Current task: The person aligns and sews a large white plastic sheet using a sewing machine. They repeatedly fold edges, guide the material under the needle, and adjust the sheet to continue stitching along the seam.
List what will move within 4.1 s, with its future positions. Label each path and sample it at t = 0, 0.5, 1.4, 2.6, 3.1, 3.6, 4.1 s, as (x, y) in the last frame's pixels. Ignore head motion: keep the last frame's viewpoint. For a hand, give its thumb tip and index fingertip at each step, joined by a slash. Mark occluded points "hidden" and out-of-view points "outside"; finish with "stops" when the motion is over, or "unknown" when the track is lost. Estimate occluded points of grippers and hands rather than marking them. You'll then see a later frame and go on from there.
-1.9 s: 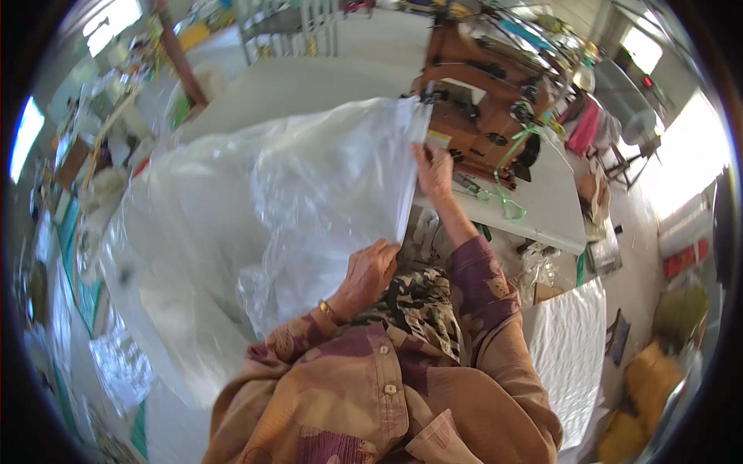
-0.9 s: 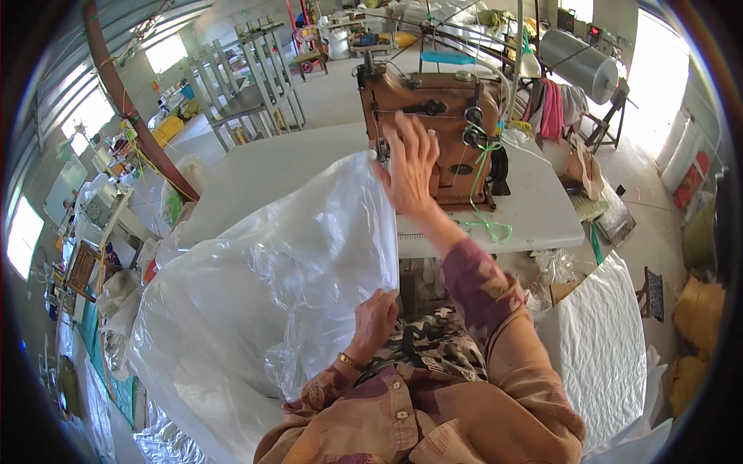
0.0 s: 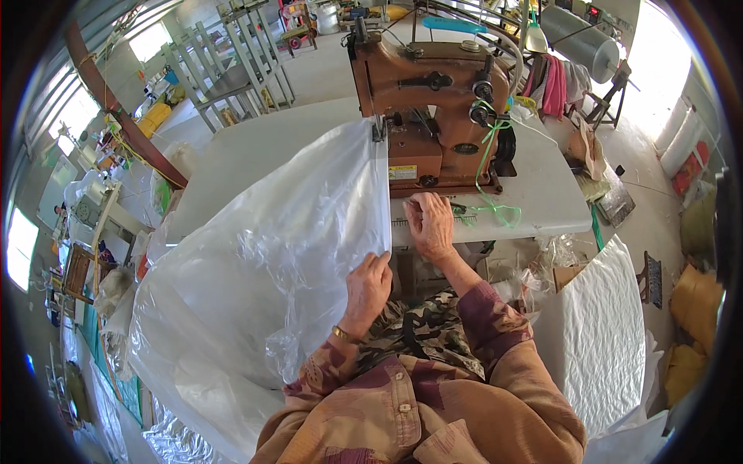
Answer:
large white translucent plastic sheet: (267, 267) (254, 256) (257, 265) (251, 268) (251, 267) (257, 273) (271, 298)
left hand: (386, 265)/(388, 255) (377, 183)/(378, 172) (300, 208)/(291, 196) (297, 210)/(289, 198) (297, 208)/(291, 196) (298, 210)/(290, 198) (364, 316)/(348, 297)
right hand: (405, 205)/(413, 202) (406, 205)/(411, 200) (355, 278)/(348, 269) (369, 254)/(357, 255) (356, 271)/(351, 262) (405, 315)/(396, 312) (406, 324)/(407, 317)

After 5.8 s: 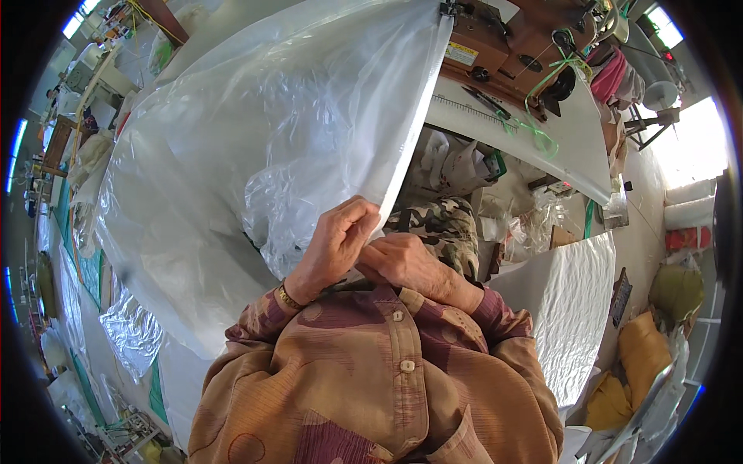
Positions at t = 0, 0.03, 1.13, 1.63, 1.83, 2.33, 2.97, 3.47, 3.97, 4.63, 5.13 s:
large white translucent plastic sheet: (261, 157) (263, 157) (249, 147) (270, 121) (278, 106) (293, 80) (274, 99) (239, 134) (246, 128) (245, 113) (267, 99)
left hand: (378, 222)/(375, 218) (376, 223)/(373, 219) (348, 218)/(352, 189) (381, 218)/(390, 201) (391, 199)/(400, 184) (411, 99)/(418, 94) (380, 183)/(377, 137) (268, 255)/(251, 230) (293, 213)/(258, 204) (302, 199)/(292, 191) (158, 214)/(156, 188)
right hand: (365, 267)/(374, 262) (364, 268)/(372, 262) (439, 52)/(422, 67) (430, 49)/(420, 61) (432, 50)/(421, 62) (432, 50)/(429, 71) (436, 46)/(420, 58) (373, 110)/(365, 122) (376, 118)/(378, 108) (326, 145)/(314, 138) (320, 144)/(306, 126)

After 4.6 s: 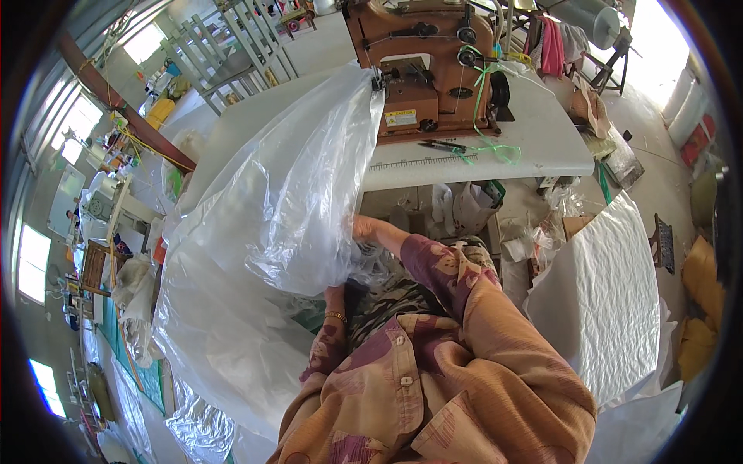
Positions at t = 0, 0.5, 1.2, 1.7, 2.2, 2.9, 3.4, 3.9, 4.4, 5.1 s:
large white translucent plastic sheet: (261, 226) (271, 214) (283, 234) (280, 243) (277, 245) (277, 253) (269, 246) (275, 235) (282, 203) (285, 204)
left hand: (333, 284)/(322, 281) (211, 317)/(205, 298) (360, 270)/(352, 246) (368, 247)/(361, 242) (374, 263)/(372, 261) (383, 271)/(383, 270) (359, 278)/(355, 252) (388, 268)/(391, 255) (384, 199)/(389, 188) (379, 156)/(367, 138)
right hand: (331, 235)/(321, 232) (321, 236)/(307, 226) (402, 261)/(397, 266) (402, 270)/(399, 273) (394, 281)/(401, 281) (390, 312)/(391, 304) (338, 282)/(333, 269) (382, 137)/(391, 145) (380, 137)/(386, 148) (388, 125)/(388, 143)

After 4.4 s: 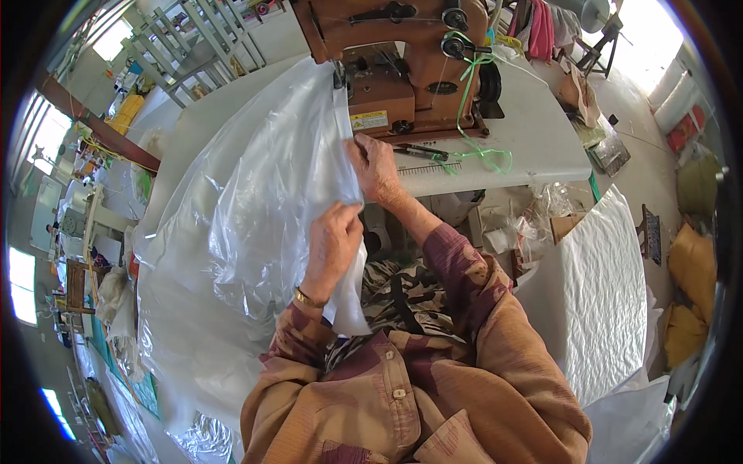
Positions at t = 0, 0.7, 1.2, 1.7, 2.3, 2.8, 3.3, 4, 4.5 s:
large white translucent plastic sheet: (238, 232) (241, 234) (242, 263) (233, 281) (234, 283) (241, 293) (238, 289) (244, 295) (239, 302)
left hand: (354, 219)/(359, 205) (345, 170)/(330, 148) (340, 256)/(324, 244) (295, 279)/(295, 287) (309, 322)/(292, 305) (320, 339)/(318, 322) (324, 293)/(324, 286) (321, 292)/(312, 285) (298, 301)/(312, 302)
right hand: (347, 143)/(355, 154) (356, 129)/(357, 148) (390, 239)/(397, 207) (356, 259)/(360, 232) (324, 271)/(314, 266) (331, 305)/(329, 305) (347, 305)/(343, 310) (342, 328)/(345, 333) (350, 330)/(347, 339)

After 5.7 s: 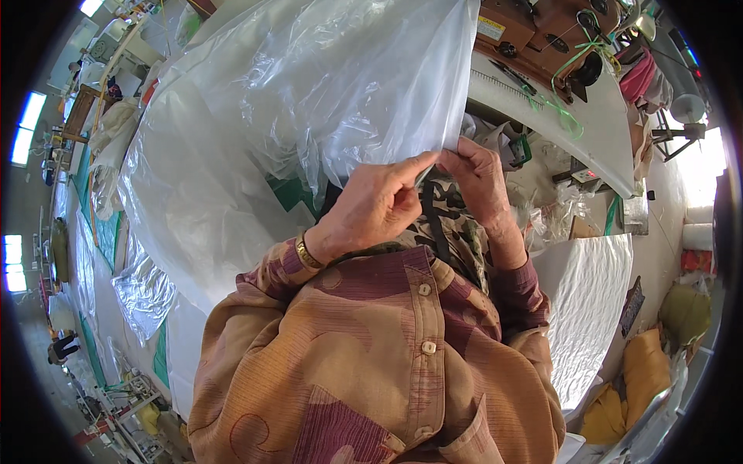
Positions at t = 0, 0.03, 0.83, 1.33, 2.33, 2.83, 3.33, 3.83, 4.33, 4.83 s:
large white translucent plastic sheet: (273, 116) (273, 116) (278, 110) (280, 113) (279, 95) (294, 97) (307, 100) (307, 104) (314, 106) (315, 106)
left hand: (407, 195)/(438, 151) (409, 196)/(441, 151) (432, 145)/(440, 130) (431, 168)/(426, 157) (394, 88)/(391, 84) (440, 138)/(440, 133) (447, 162)/(452, 154) (441, 172)/(448, 163) (440, 178)/(444, 170) (456, 229)/(454, 212)
right hand: (443, 156)/(441, 158) (443, 156)/(440, 158) (446, 150)/(436, 162) (456, 147)/(440, 157) (434, 121)/(445, 101) (488, 100)/(495, 89) (459, 147)/(442, 153) (466, 134)/(438, 151) (461, 139)/(440, 155) (459, 146)/(448, 165)

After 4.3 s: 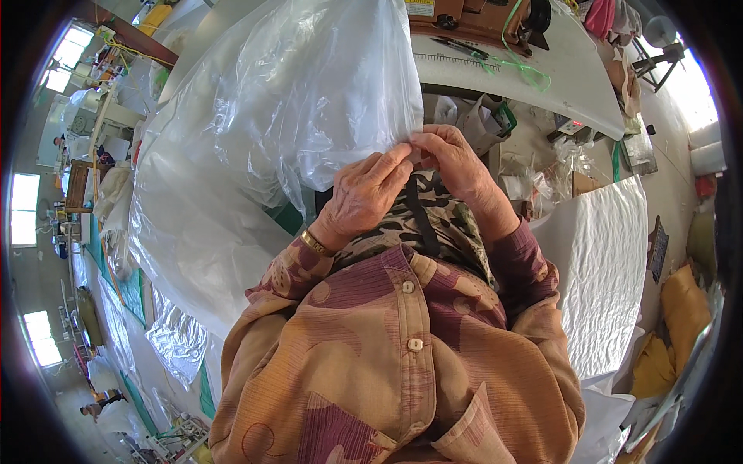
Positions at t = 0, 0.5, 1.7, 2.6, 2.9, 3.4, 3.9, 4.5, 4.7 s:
large white translucent plastic sheet: (265, 139) (264, 140) (248, 144) (254, 134) (258, 116) (255, 107) (243, 101) (236, 87) (228, 91)
left hand: (404, 173)/(404, 164) (432, 219)/(430, 202) (401, 157)/(401, 146) (393, 165)/(397, 150) (395, 159)/(400, 150) (395, 156)/(393, 154) (384, 125)/(385, 129) (390, 18)/(389, 24) (393, 6)/(390, 11)
right hand: (413, 128)/(399, 149) (409, 136)/(408, 158) (407, 166)/(415, 165) (393, 130)/(389, 145) (395, 54)/(404, 72) (384, 145)/(387, 138) (409, 40)/(398, 15) (404, 22)/(394, 1) (402, 17)/outside

